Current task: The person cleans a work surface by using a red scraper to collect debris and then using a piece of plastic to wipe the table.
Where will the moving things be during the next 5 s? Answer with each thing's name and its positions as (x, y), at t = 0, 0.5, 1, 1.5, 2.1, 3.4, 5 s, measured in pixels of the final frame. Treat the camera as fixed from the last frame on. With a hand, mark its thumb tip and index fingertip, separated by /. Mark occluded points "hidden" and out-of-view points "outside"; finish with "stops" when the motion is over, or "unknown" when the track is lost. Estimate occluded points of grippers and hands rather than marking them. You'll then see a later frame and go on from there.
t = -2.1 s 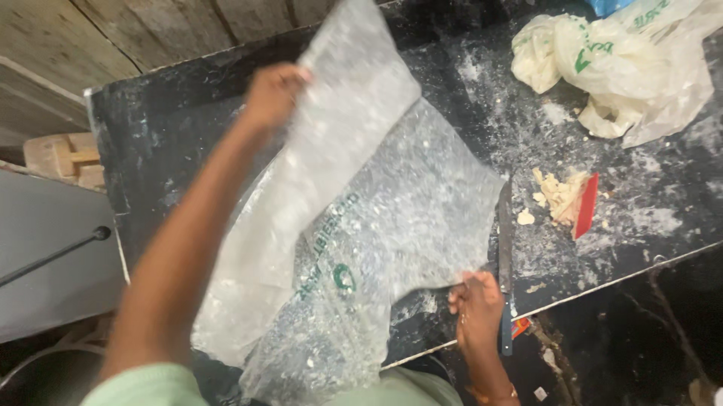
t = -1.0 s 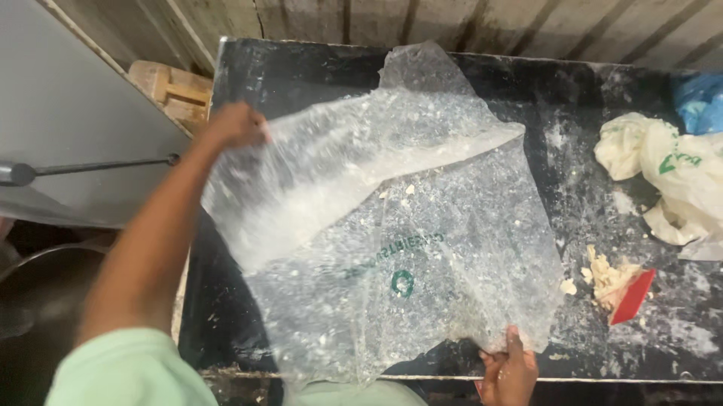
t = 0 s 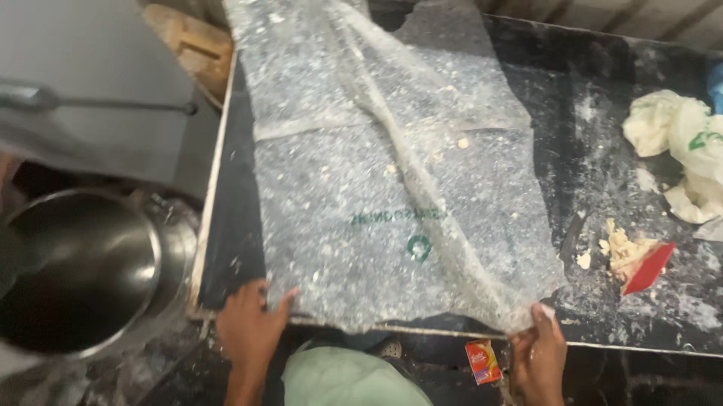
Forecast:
translucent plastic sheet with green print: (390, 152) (409, 187) (378, 202) (373, 194) (372, 171) (401, 160) (445, 188)
left hand: (294, 293)/(267, 283) (279, 303)/(270, 304) (200, 358)/(188, 350) (183, 312)/(182, 306) (216, 171)/(204, 166) (313, 77)/(306, 58) (604, 107)/(597, 86)
right hand: (534, 318)/(529, 308) (535, 326)/(532, 323) (478, 364)/(474, 361) (529, 274)/(520, 270) (488, 123)/(510, 124) (590, 154)/(601, 152) (485, 398)/(478, 387)

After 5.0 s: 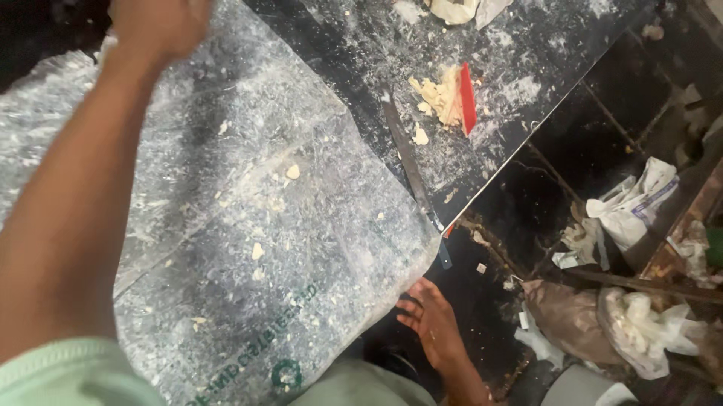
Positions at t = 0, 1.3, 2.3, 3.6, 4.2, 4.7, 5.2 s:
translucent plastic sheet with green print: (209, 214) (212, 241) (224, 235) (202, 231) (209, 217) (212, 222) (198, 236)
long knife with dark blue handle: (415, 180) (404, 145) (422, 125) stops
left hand: (222, 8)/outside outside outside outside outside outside unknown
right hand: (422, 287)/(415, 281) (463, 227)/(457, 215) (440, 234)/(444, 235) (205, 21)/(222, 18) outside outside (350, 108)/(353, 81)

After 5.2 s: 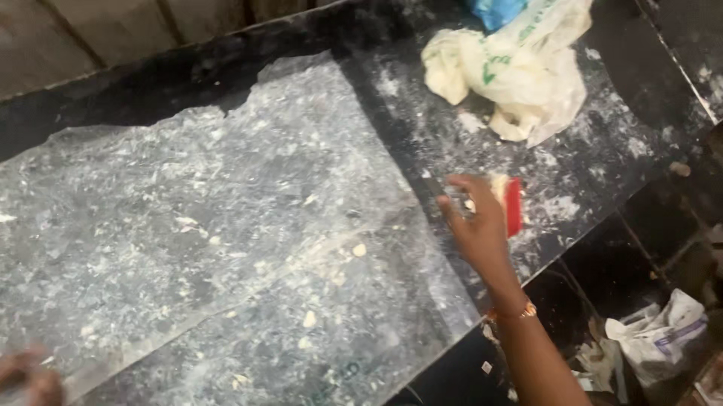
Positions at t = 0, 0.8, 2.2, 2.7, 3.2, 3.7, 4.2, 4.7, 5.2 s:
red plastic scraper: (513, 206) (612, 182) (658, 185) (637, 166) (688, 178) (645, 188) (630, 205) (544, 185) (594, 194)
right hand: (437, 196)/(447, 175) (657, 202)/(653, 191) (651, 203)/(645, 195) (627, 195)/(608, 206) (660, 206)/(640, 210) (643, 218)/(628, 212) (611, 226)/(594, 228) (591, 215)/(575, 223) (576, 214)/(571, 221)

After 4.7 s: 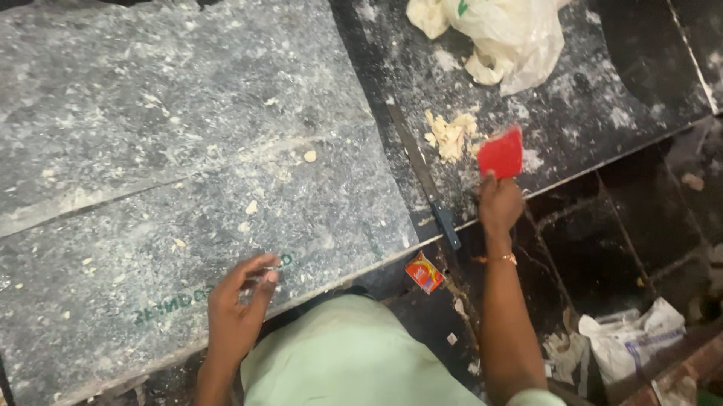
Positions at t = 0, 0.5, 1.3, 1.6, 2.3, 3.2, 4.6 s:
red plastic scraper: (502, 153) (547, 170) (346, 223) (340, 230) (349, 243) (386, 240) (320, 253)
left hand: (273, 278)/(270, 259) (283, 274)/(282, 256) (291, 251)/(290, 241) (278, 254)/(275, 244) (346, 246)/(347, 252) (393, 248)/(383, 241) (306, 263)/(324, 275)
right hand: (527, 178)/(515, 187) (518, 178)/(514, 186) (341, 252)/(338, 261) (337, 265)/(339, 279) (365, 279)/(373, 285) (438, 226)/(427, 225) (345, 256)/(314, 242)

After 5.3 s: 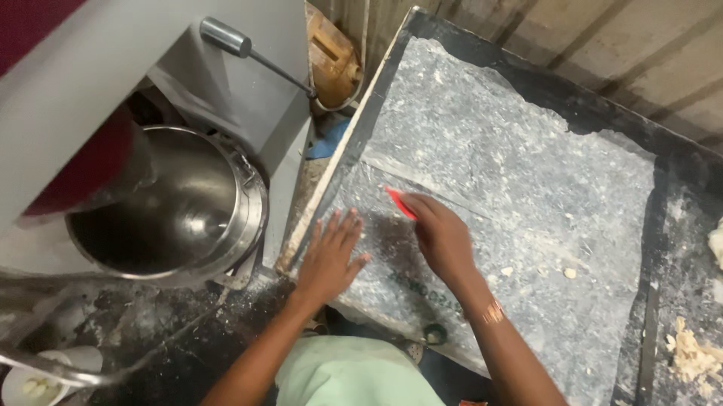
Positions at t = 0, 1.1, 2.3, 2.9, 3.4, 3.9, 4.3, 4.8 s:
red plastic scraper: (401, 203) (417, 7) (373, 116) (625, 169) (565, 113) (466, 127) (664, 190) (384, 116)
left hand: (369, 256)/(360, 219) (365, 257)/(351, 219) (343, 259)/(337, 232) unknown
right hand: (422, 225)/(408, 199) (415, 18)/(418, 10) (367, 116)/(368, 101) (617, 138)/(624, 133) (555, 126)/(553, 114) (451, 122)/(456, 114) (648, 178)/(664, 169) (392, 130)/(390, 116)

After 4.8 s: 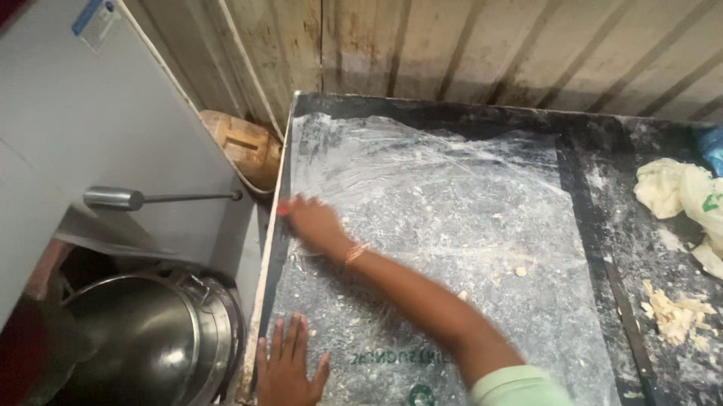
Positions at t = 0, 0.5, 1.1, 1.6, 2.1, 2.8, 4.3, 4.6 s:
red plastic scraper: (289, 210) (462, 188) (400, 190) (367, 229) (558, 202) (323, 257) (362, 268) (489, 253)
left hand: (325, 357)/(301, 320) (318, 363)/(296, 324) (319, 356)/(296, 319) (321, 363)/(297, 323) (319, 365)/(297, 327) (314, 359)/(294, 321) stops
right hand: (302, 218)/(295, 206) (442, 181)/(444, 178) (402, 197)/(407, 195) (350, 230)/(352, 219) (549, 215)/(560, 201) (305, 257)/(308, 247) (350, 272)/(354, 256) (475, 251)/(480, 240)

